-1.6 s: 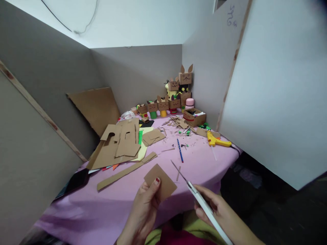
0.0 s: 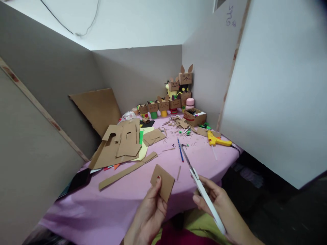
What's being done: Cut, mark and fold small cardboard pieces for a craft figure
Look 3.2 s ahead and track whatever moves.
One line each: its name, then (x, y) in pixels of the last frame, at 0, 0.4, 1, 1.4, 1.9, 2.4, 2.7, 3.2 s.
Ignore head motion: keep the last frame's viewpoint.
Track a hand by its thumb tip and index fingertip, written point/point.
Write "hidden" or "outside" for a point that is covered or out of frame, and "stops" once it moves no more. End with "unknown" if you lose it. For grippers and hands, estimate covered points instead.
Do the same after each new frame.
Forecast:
white-handled scissors: (199, 184) (185, 179) (189, 175) (178, 188) (198, 171) (202, 173) (202, 172) (200, 169)
small brown cardboard piece: (162, 182) (167, 184) (177, 200) (181, 216) (179, 193) (179, 193) (180, 192) (182, 189)
left hand: (162, 181)/(164, 176) (165, 183)/(168, 177) (182, 201)/(183, 206) (179, 219)/(181, 224) (178, 197)/(173, 179) (175, 191)/(176, 192) (174, 191)/(170, 181) (189, 218)/(166, 171)
right hand: (192, 198)/(190, 178) (177, 194)/(179, 172) (182, 190)/(182, 165) (181, 207)/(168, 183) (186, 185)/(189, 164) (187, 184)/(191, 165) (187, 183)/(192, 164) (189, 178)/(192, 163)

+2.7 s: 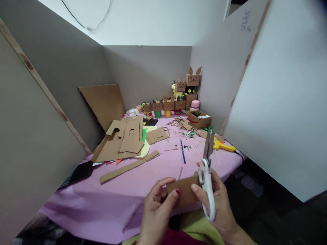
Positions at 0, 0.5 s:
left hand: (178, 190)/(173, 180) (192, 219)/(170, 170)

